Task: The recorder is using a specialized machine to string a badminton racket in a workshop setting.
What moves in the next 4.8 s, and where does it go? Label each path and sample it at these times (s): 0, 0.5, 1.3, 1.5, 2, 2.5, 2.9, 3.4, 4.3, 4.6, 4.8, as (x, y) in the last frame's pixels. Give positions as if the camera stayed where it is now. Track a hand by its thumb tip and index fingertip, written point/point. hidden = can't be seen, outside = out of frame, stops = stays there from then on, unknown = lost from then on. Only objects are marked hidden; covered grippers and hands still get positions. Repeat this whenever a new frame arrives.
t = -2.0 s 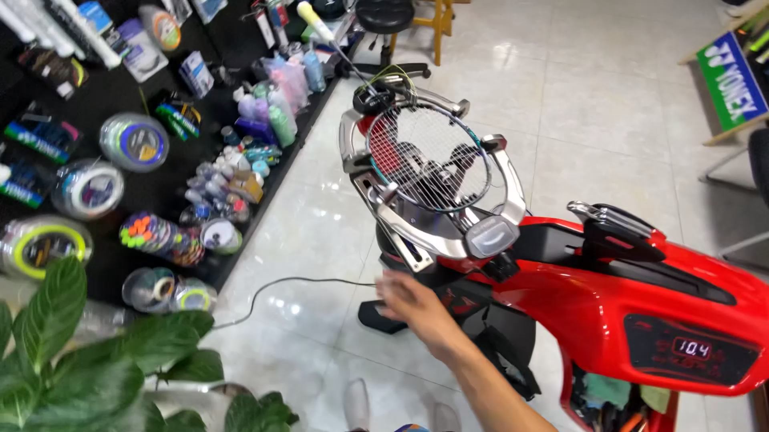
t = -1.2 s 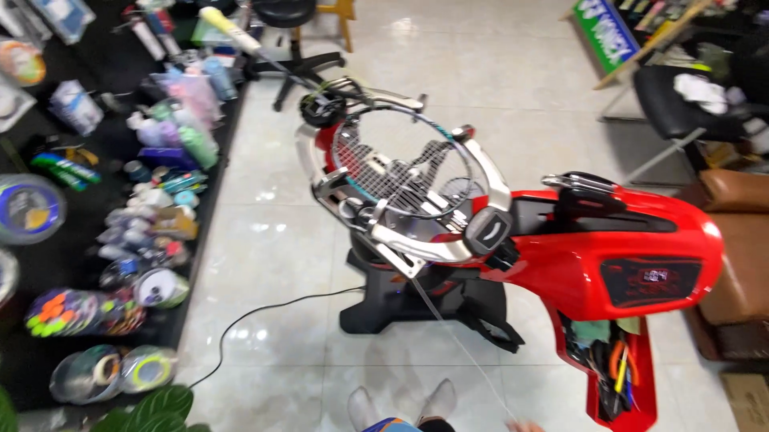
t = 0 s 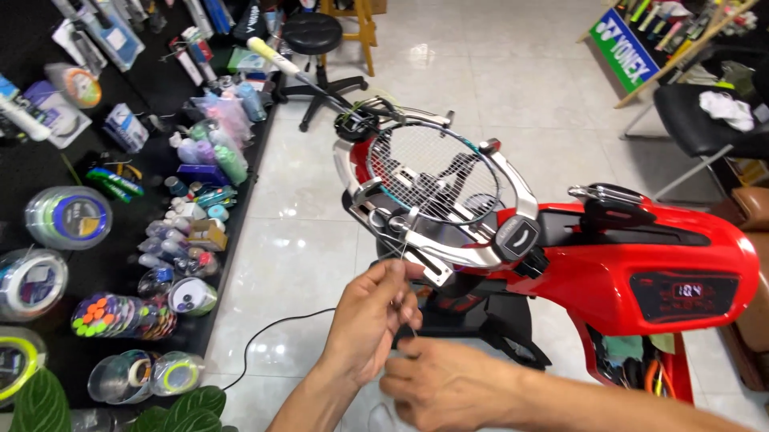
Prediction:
thin white racket string: (402, 254) (379, 328) (419, 242) (410, 236) (406, 230) stops
left hand: (398, 262)/(424, 274) (388, 221)/(408, 214) (417, 247)/(412, 242) (409, 241)/(403, 236) (409, 237)/(401, 233) stops
right hand: (417, 418)/(425, 403) outside/(356, 428) (443, 254)/(430, 238) (430, 242)/(414, 226) (425, 245)/(411, 224) (422, 246)/(410, 224) stops

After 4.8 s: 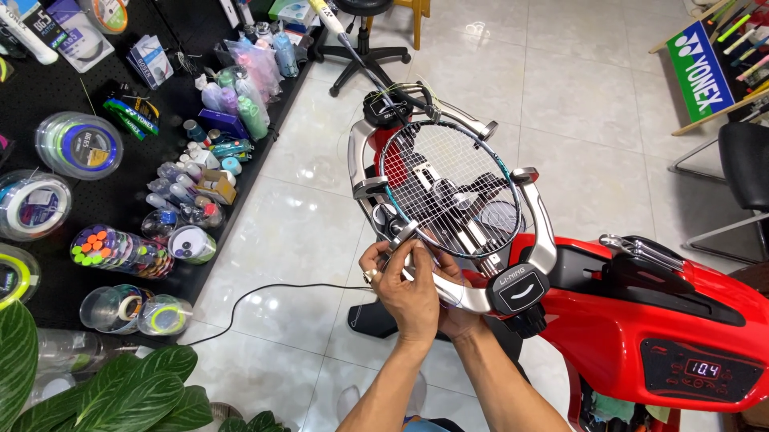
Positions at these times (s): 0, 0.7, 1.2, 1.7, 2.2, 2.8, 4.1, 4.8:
thin white racket string: (423, 242) (422, 241) (421, 241) (422, 240) (423, 246) (455, 366) (457, 393) (339, 398)
orange-handled cutters: outside outside outside outside outside outside outside (357, 427)
left hand: (421, 249)/(419, 245) (422, 248)/(420, 244) (423, 248)/(419, 243) (425, 247)/(421, 243) (424, 258)/(420, 253) (447, 376)/(447, 362) (461, 414)/(459, 401) (337, 413)/(341, 408)
right hand: (431, 264)/(426, 236) (432, 265)/(425, 238) (432, 266)/(425, 237) (433, 264)/(425, 242) (440, 327)/(426, 307) outside outside (383, 413)/(367, 428)

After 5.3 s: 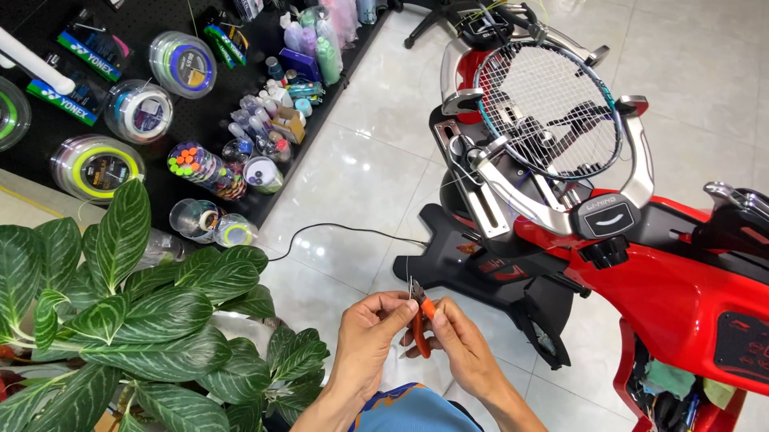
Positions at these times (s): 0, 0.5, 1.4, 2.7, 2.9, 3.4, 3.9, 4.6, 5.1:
thin white racket string: (410, 286) (417, 296) (415, 296) (419, 306) (423, 314) (429, 317) (456, 334) (494, 333) (478, 239)
orange-handled cutters: (421, 314) (430, 321) (427, 321) (436, 318) (474, 345) (678, 417) (683, 410) stops
yellow-handled awl: (672, 425) (672, 425) (672, 425) (672, 425) (672, 425) (672, 425) (672, 425) outside outside
left hand: (410, 306)/(414, 310) (419, 311)/(422, 316) (416, 312)/(421, 317) (415, 318)/(417, 318) (385, 323)/(385, 318) (430, 325)/(427, 325) (454, 339)/(451, 340) (494, 337)/(487, 335) (477, 250)/(476, 245)
right hand: (440, 310)/(420, 326) (445, 316)/(432, 335) (442, 317)/(427, 336) (446, 312)/(437, 335) (483, 347)/(473, 362) (653, 411)/(667, 420) outside outside outside

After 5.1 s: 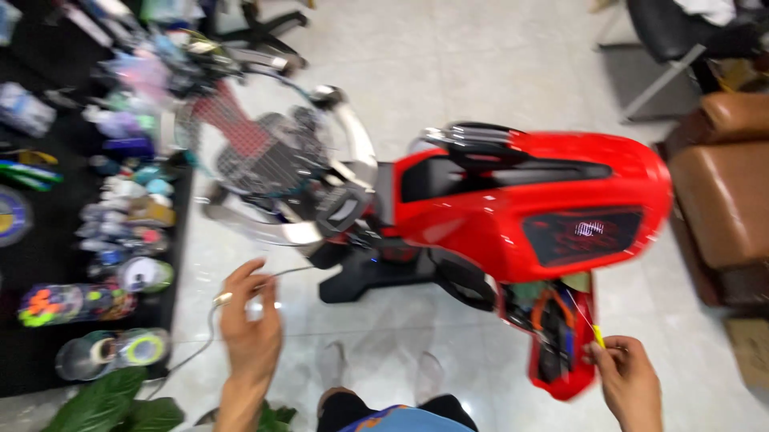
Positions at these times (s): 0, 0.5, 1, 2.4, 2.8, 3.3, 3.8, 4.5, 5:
badminton racket: (258, 130) (258, 130) (258, 130) (278, 129) (281, 128) (281, 129) (284, 130) (279, 137) (287, 136)
silver racket mounting turntable: (276, 162) (276, 162) (268, 151) (286, 147) (290, 147) (290, 147) (293, 147) (288, 152) (296, 156)
thin white racket string: (272, 271) (289, 252) (233, 224) (271, 218) (257, 209) (257, 209) (256, 209) (245, 216) (247, 216)
yellow-handled awl: (596, 334) (332, 279) (287, 253) (310, 239) (302, 214) (303, 212) (301, 213) (288, 219) (281, 233)
left hand: (275, 283)/(271, 278) (286, 264)/(283, 257) (217, 194)/(210, 190) (244, 195)/(239, 191) (248, 194)/(245, 193) (250, 196)/(247, 194) (251, 198)/(248, 197) (239, 203)/(234, 200) (237, 198)/(234, 195)
right hand: (593, 350)/(601, 344) (335, 300)/(336, 278) (276, 256)/(282, 250) (303, 253)/(306, 229) (293, 238)/(295, 204) (294, 234)/(296, 202) (291, 232)/(298, 202) (282, 231)/(284, 204) (265, 239)/(287, 218)

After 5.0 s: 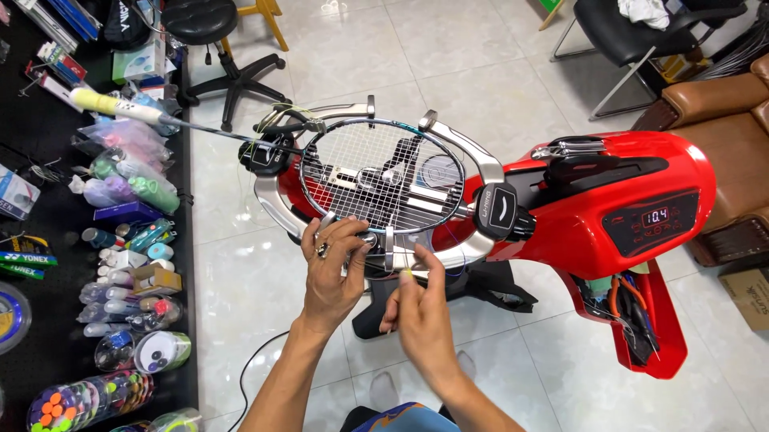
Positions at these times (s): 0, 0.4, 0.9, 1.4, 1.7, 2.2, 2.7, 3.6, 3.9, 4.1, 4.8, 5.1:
thin white racket string: (382, 262) (387, 269) (362, 246) (367, 251) (367, 250) (367, 249) (366, 249) (365, 248) (361, 247) (360, 244) (354, 226) (354, 240)
yellow-handled awl: (406, 271) (428, 322) hidden hidden hidden hidden hidden hidden hidden (397, 234) (387, 211) (388, 210)
left hand: (366, 245)/(366, 243) (361, 259)/(359, 254) stops
right hand: (404, 281)/(409, 256) (421, 283)/(412, 282) (438, 365)/(432, 368) (375, 254)/(374, 243) (373, 254)/(376, 243) (374, 253)/(377, 244) (373, 253)/(377, 243) (373, 253)/(373, 242) (373, 249)/(366, 239) (373, 241)/(361, 237) (355, 203)/(354, 210) (383, 236)/(356, 233)

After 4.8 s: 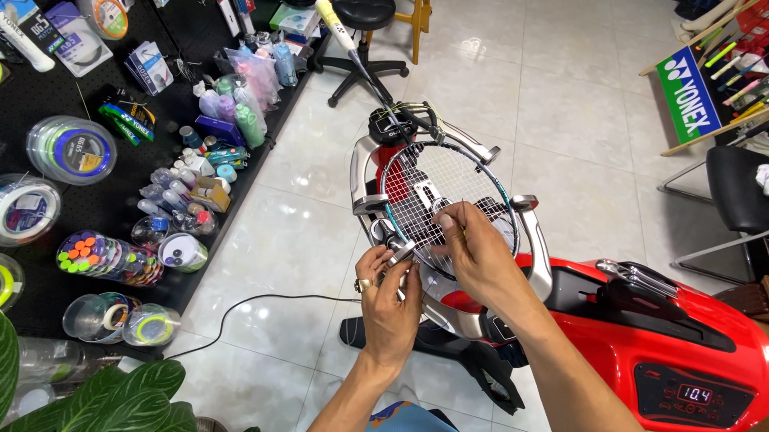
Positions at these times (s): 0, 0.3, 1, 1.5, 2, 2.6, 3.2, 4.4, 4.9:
thin white racket string: (427, 238) (419, 250) (427, 239) (420, 239) (424, 238) (428, 234) (425, 235) (482, 224) (572, 192)
yellow-handled awl: (464, 240) (465, 240) (469, 241) (450, 234) (461, 224) (471, 247) (467, 232) (558, 202) (597, 202)
left hand: (417, 272)/(414, 262) (418, 272)/(414, 263) (416, 270)/(413, 262) (414, 270)/(410, 260) (416, 265)/(413, 255) (414, 263)/(415, 252) (412, 260)/(409, 251) (424, 266)/(417, 260) (565, 194)/(565, 170)
right hand: (442, 220)/(434, 225) (446, 259)/(424, 245) (444, 222)/(437, 217) (424, 215)/(429, 213) (436, 204)/(427, 207) (454, 191)/(442, 197) (443, 227)/(436, 222) (543, 204)/(541, 199) (579, 193)/(584, 185)

